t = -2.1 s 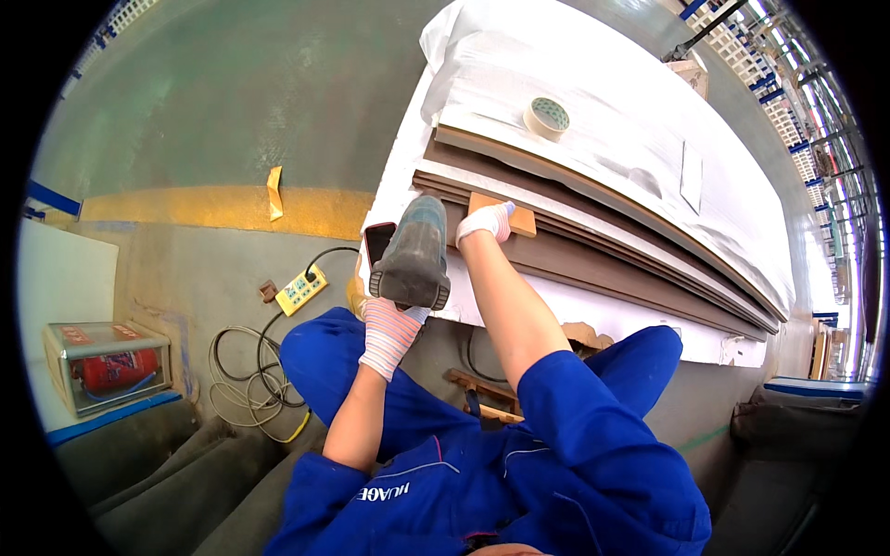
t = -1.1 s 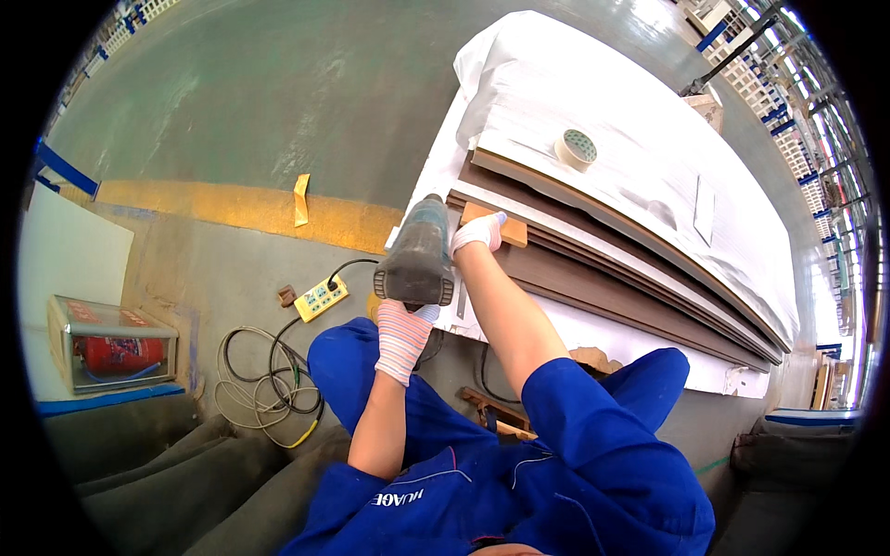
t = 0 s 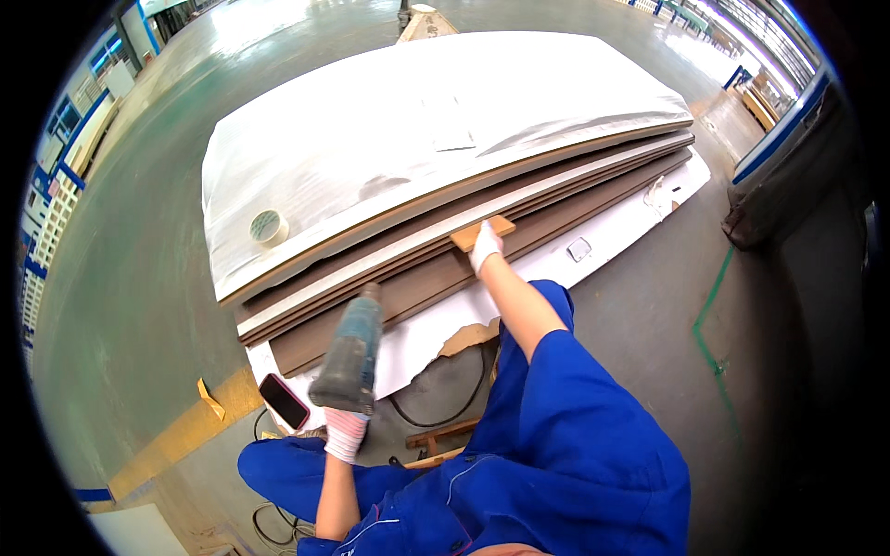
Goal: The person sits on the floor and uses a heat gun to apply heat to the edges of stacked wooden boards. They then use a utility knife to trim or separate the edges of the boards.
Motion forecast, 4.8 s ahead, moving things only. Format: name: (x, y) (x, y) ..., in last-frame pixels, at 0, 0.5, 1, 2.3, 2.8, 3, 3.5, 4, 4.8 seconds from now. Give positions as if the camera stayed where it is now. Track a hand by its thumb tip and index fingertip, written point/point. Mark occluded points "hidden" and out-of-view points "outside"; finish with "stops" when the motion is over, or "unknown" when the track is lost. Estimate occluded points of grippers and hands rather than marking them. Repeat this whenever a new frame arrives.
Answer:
blue-grey heat gun: (350, 354) (479, 290) (475, 284) (411, 341) (390, 363) (381, 370) (378, 373) (383, 364) (364, 365)
small tan wooden block: (483, 234) (515, 218) (516, 219) (480, 233) (467, 240) (462, 242) (489, 235) (443, 254) (440, 247)
left hand: (370, 390)/(351, 364) (494, 318)/(486, 297) (490, 317)/(483, 298) (434, 377)/(418, 353) (413, 399)/(396, 373) (403, 403)/(385, 377) (401, 407)/(387, 381) (406, 398)/(395, 375) (372, 395)/(367, 373)
right hand: (483, 219)/(480, 230) (519, 204)/(512, 215) (520, 207)/(515, 225) (483, 218)/(480, 236) (469, 224)/(465, 244) (464, 228)/(458, 249) (491, 218)/(489, 237) (444, 239)/(442, 258) (442, 234)/(438, 251)

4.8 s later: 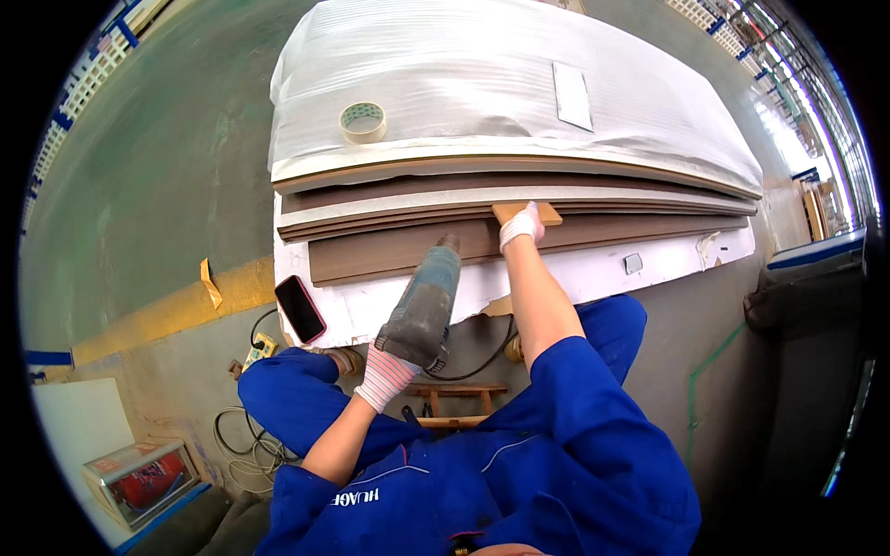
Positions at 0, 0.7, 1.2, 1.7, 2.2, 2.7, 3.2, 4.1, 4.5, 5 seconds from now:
blue-grey heat gun: (424, 306) (409, 298) (382, 310) (361, 308) (338, 312) (327, 314) (299, 311) (281, 320) (270, 320) (321, 332)
small tan wooden block: (527, 214) (500, 218) (477, 225) (451, 227) (424, 232) (390, 234) (367, 232) (339, 237) (324, 237) (421, 317)
left hand: (423, 339)/(423, 315) (402, 335)/(410, 312) (387, 351)/(390, 328) (375, 347)/(369, 321) (324, 345)/(335, 322) (340, 347)/(335, 328) (330, 347)/(307, 326) (310, 350)/(295, 339) (300, 343)/(295, 343) (348, 366)/(341, 363)
right hand: (535, 203)/(522, 216) (511, 200)/(498, 210) (482, 214)/(472, 235) (462, 213)/(450, 237) (436, 214)/(417, 243) (398, 216)/(386, 239) (377, 216)/(366, 243) (348, 221)/(335, 247) (324, 220)/(320, 242) (426, 324)/(426, 302)

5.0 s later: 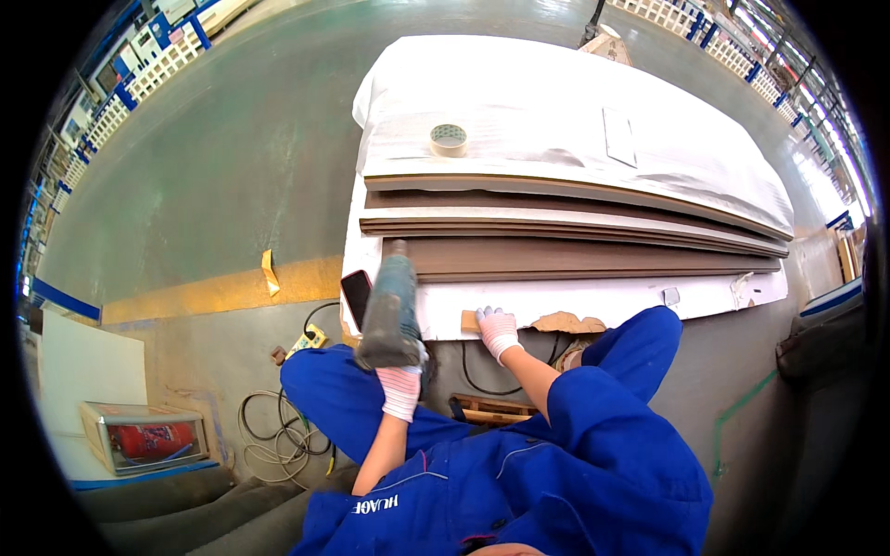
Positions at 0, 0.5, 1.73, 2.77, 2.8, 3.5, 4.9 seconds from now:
blue-grey heat gun: (391, 309) (575, 301) (514, 308) (544, 275) (548, 275) (603, 288) (681, 281)
small tan wooden block: (478, 322) (494, 322) (389, 238) (417, 228) (421, 227) (529, 230) (620, 237)
left hand: (409, 345)/(403, 341) (580, 379)/(582, 350) (378, 251)/(385, 239) (413, 240)/(411, 232) (414, 240)/(412, 231) (509, 241)/(512, 230) (598, 242)/(600, 234)
right hand: (481, 331)/(484, 311) (567, 376)/(567, 349) (528, 349)/(519, 323) (559, 316)/(554, 291) (559, 317)/(556, 289) (610, 329)/(611, 313) (669, 309)/(673, 305)

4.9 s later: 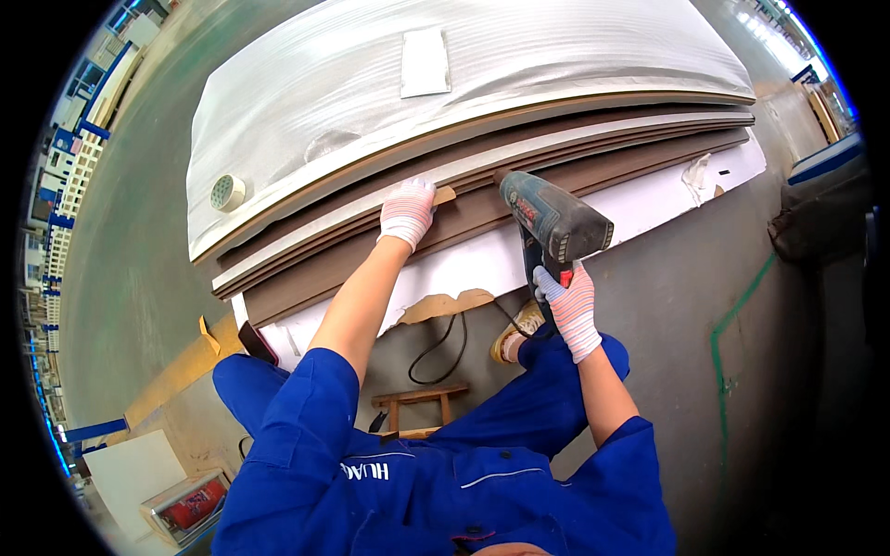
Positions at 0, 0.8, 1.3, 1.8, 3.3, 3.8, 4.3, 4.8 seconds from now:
blue-grey heat gun: (552, 222) (584, 224) (567, 230) (600, 214) (643, 208) (620, 190) (656, 177) (669, 171)
small tan wooden block: (432, 199) (491, 174) (439, 194) (390, 212) (498, 174) (503, 178) (540, 167) (584, 156)
left hand: (430, 204)/(429, 192) (482, 177)/(483, 171) (431, 199)/(431, 189) (379, 218)/(381, 207) (495, 184)/(491, 174) (497, 183)/(496, 176) (531, 172)/(532, 165) (578, 159)/(577, 153)
right hand: (538, 270)/(547, 260) (561, 269)/(569, 262) (549, 279)/(557, 274) (582, 272)/(584, 262) (654, 253)/(651, 238) (636, 231)/(632, 217) (671, 213)/(669, 198) (683, 204)/(681, 192)

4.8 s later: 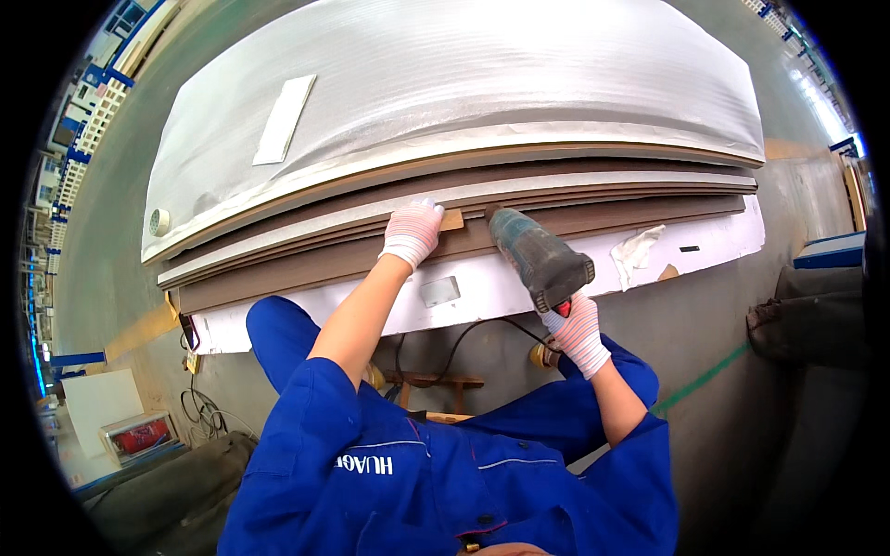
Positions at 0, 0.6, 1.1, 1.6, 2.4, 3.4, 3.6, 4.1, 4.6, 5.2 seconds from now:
blue-grey heat gun: (537, 259) (589, 252) (626, 251) (651, 254) (669, 244) (398, 298) (407, 295) (434, 283) (473, 296) (514, 279)
small tan wooden block: (439, 221) (499, 207) (537, 201) (569, 198) (569, 194) (325, 244) (325, 244) (320, 245) (356, 237) (386, 227)
left hand: (429, 225)/(431, 218) (489, 210)/(490, 203) (525, 203)/(528, 197) (558, 198)/(559, 195) (567, 193)/(569, 188) (309, 240)/(324, 248) (310, 236)/(326, 244) (305, 238)/(324, 254) (339, 225)/(360, 244) (372, 215)/(390, 233)
right hand: (539, 307)/(548, 288) (574, 296)/(582, 290) (602, 292)/(608, 289) (624, 288)/(627, 287) (640, 269)/(643, 270) (403, 349)/(410, 340) (408, 345)/(415, 339) (424, 335)/(431, 335) (461, 341)/(465, 343) (493, 329)/(500, 327)

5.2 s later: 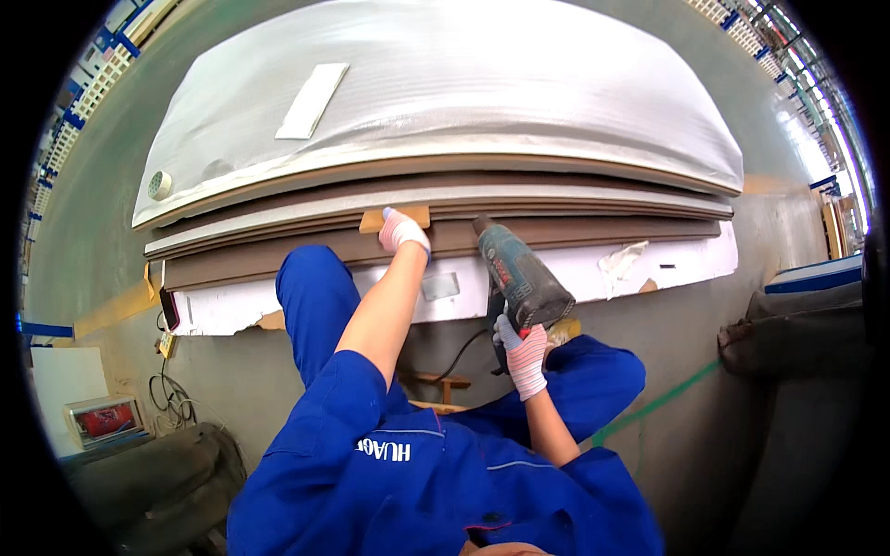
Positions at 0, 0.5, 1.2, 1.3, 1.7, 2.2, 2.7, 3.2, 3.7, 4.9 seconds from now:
blue-grey heat gun: (520, 274) (554, 276) (567, 283) (571, 286) (629, 275) (660, 283) (664, 249) (664, 259) (683, 259) (705, 259)
small tan wooden block: (395, 220) (427, 213) (450, 230) (450, 232) (439, 216) (506, 210) (527, 210) (552, 207) (573, 202) (627, 210)
left hand: (384, 207)/(397, 227) (415, 201)/(428, 224) (431, 219)/(455, 226) (435, 220)/(456, 230) (428, 202)/(435, 215) (499, 198)/(504, 213) (521, 197)/(520, 215) (550, 196)/(545, 210) (571, 192)/(566, 208) (623, 204)/(623, 220)
right hand: (499, 319)/(504, 319) (528, 322)/(534, 323) (558, 324)/(575, 291) (567, 328)/(578, 297) (621, 318)/(624, 313) (649, 319)/(654, 316) (662, 284)/(663, 277) (662, 298)/(662, 284) (679, 294)/(677, 283) (693, 283)/(693, 285)

